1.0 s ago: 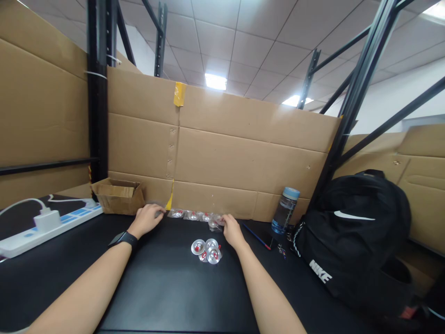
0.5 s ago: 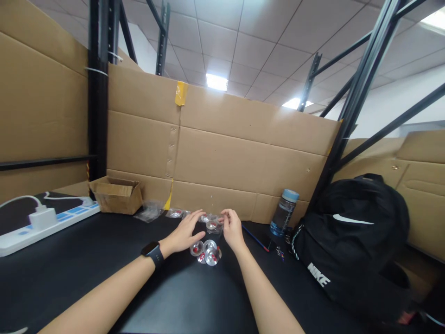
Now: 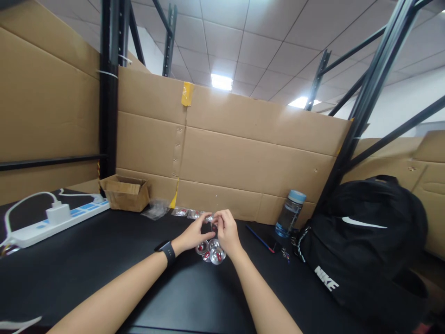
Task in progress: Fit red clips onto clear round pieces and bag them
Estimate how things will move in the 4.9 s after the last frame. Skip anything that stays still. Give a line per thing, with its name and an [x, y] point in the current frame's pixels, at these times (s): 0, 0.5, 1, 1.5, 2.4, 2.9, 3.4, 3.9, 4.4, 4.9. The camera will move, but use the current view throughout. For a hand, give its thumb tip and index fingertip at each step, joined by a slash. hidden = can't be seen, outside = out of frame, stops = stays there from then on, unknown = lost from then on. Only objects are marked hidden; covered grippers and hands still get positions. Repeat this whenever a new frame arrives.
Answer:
small clear plastic bag: [211, 221] [209, 222] [210, 226] [210, 232] [210, 232] [212, 231] [212, 230] [213, 214] [209, 215] [212, 221]
shiny round piece with red clip: [212, 222] [212, 224] [212, 225] [209, 230] [207, 231] [207, 234] [191, 248] stops
left hand: [214, 234]/[214, 216] [212, 225]/[213, 223] [214, 226]/[212, 227] [210, 238]/[209, 234] [209, 239]/[210, 234] [210, 236]/[208, 236] [210, 233]/[211, 231] [210, 224]/[209, 220] [205, 217]/[198, 214] [210, 234]/[215, 218]
right hand: [220, 218]/[213, 219] [212, 222]/[210, 216] [211, 232]/[211, 226] [217, 235]/[215, 236] [214, 231]/[212, 229] [212, 240]/[213, 231] [216, 228]/[215, 229] [216, 225]/[220, 210] [221, 221]/[224, 212] [216, 225]/[215, 216]

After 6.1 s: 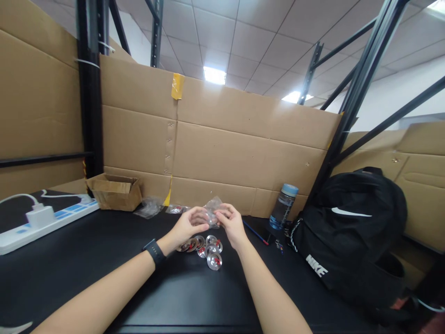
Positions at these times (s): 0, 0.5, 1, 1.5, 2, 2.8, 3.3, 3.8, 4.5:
small clear plastic bag: [212, 211] [212, 211] [211, 216] [193, 203] [156, 202] [155, 204] [152, 203] stops
left hand: [208, 225]/[206, 213] [207, 221]/[206, 217] [205, 219]/[207, 216] [189, 206]/[189, 205] [160, 211]/[163, 207] [159, 214]/[158, 214] [158, 213]/[152, 215] [172, 208]/[174, 207] [204, 218]/[207, 223]
right hand: [217, 213]/[219, 207] [219, 214]/[220, 207] [214, 219]/[215, 218] [214, 220]/[215, 214] [215, 220]/[212, 218] [213, 222]/[210, 225] [212, 223]/[208, 227] [214, 226]/[211, 223] [208, 218]/[210, 215]

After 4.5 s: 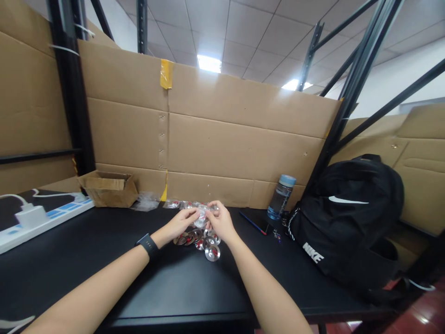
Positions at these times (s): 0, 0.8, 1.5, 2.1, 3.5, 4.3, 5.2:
small clear plastic bag: [202, 217] [200, 215] [202, 221] [200, 219] [199, 202] [148, 200] [149, 200]
shiny round piece with red clip: [201, 217] [198, 208] [200, 216] [198, 220] [193, 226] stops
small clear plastic bag: [214, 207] [214, 207] [214, 207] [214, 207] [214, 207] [214, 207] [224, 211]
shiny round piece with red clip: [213, 207] [213, 207] [213, 207] [213, 207] [213, 207] [213, 207] [224, 211]
left hand: [201, 212]/[204, 217] [197, 210]/[200, 208] [204, 221]/[206, 217] [201, 212]/[202, 212] [191, 209]/[197, 209] [152, 215]/[156, 206] [180, 209]/[186, 207]
right hand: [205, 211]/[207, 208] [210, 210]/[211, 219] [208, 213]/[208, 209] [206, 215]/[206, 216] [213, 204]/[210, 198] [213, 213]/[211, 210] [228, 215]/[227, 211]

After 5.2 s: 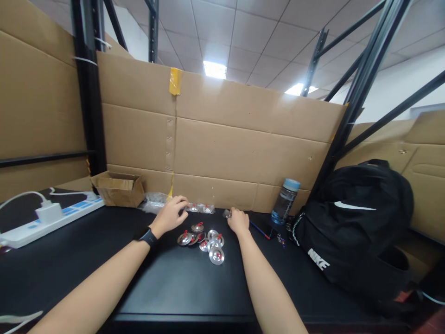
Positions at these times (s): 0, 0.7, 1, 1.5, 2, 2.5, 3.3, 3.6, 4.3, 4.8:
small clear plastic bag: [227, 213] [207, 216] [209, 221] [211, 219] [209, 215] [208, 214] [188, 192] [158, 198] [156, 200] [152, 202]
shiny round piece with red clip: [227, 213] [207, 216] [204, 219] [207, 221] hidden hidden hidden hidden hidden hidden
left hand: [185, 210]/[191, 208] [206, 221]/[207, 204] [204, 225]/[208, 216] [208, 223]/[211, 220] [206, 214]/[198, 220] [205, 214]/[210, 204] [189, 204]/[190, 204] [157, 202]/[157, 202] [167, 205]/[166, 204] [191, 205]/[191, 199]
right hand: [232, 218]/[230, 214] [208, 218]/[207, 211] [212, 214]/[208, 215] [214, 211]/[210, 209] [216, 210]/[220, 199] [210, 219]/[211, 201] [208, 213]/[206, 205] [205, 217]/[202, 220] [205, 214]/[204, 209] [211, 206]/[208, 205]

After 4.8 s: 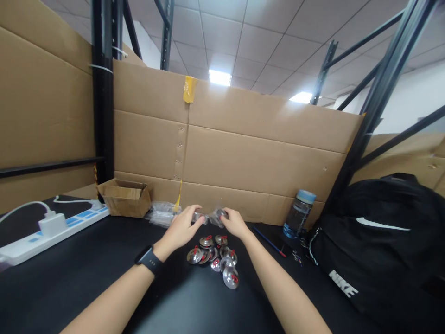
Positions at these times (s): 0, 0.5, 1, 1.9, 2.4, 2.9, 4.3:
small clear plastic bag: [218, 217] [223, 234] [228, 225] [226, 230] [199, 206] [164, 212] [164, 215]
shiny round piece with red clip: [220, 217] [222, 230] [223, 240] [223, 240] [223, 240] hidden hidden
small clear plastic bag: [198, 218] [198, 218] [198, 218] [198, 218] [198, 218] [198, 218] [224, 229]
shiny round piece with red clip: [198, 218] [198, 218] [198, 218] [198, 218] [198, 218] [198, 218] [224, 229]
left hand: [203, 217]/[202, 210] [214, 241]/[217, 226] [215, 238]/[220, 223] [218, 238]/[218, 240] [195, 217]/[198, 217] [172, 229]/[171, 221] [219, 238]/[217, 245]
right hand: [222, 218]/[218, 216] [229, 229]/[224, 228] [239, 217]/[234, 215] [234, 228]/[228, 221] [226, 225]/[224, 215] unknown

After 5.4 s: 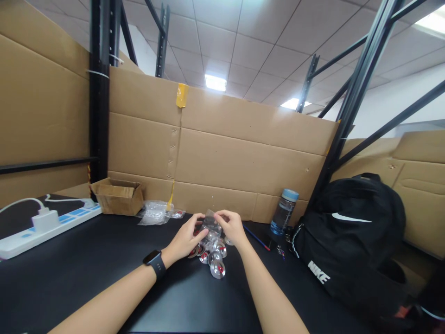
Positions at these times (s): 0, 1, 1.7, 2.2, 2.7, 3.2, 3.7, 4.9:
small clear plastic bag: [211, 225] [205, 224] [204, 227] [173, 212] [157, 211] stops
bagged round piece with red clip: [177, 214] [177, 214] [177, 214] [177, 214] [177, 214] [177, 214] [174, 216] [206, 224]
left hand: [206, 231]/[206, 219] [200, 224]/[203, 212] [199, 230]/[205, 230] [166, 218]/[172, 218] [172, 228]/[171, 219] [174, 237]/[176, 226] [174, 238]/[177, 226] [202, 226]/[204, 220]
right hand: [215, 215]/[213, 218] [210, 228]/[210, 210] [207, 228]/[207, 215] [211, 221]/[210, 214] [208, 227]/[207, 222] [180, 223]/[181, 212] [175, 219]/[172, 213] [202, 233]/[202, 221]

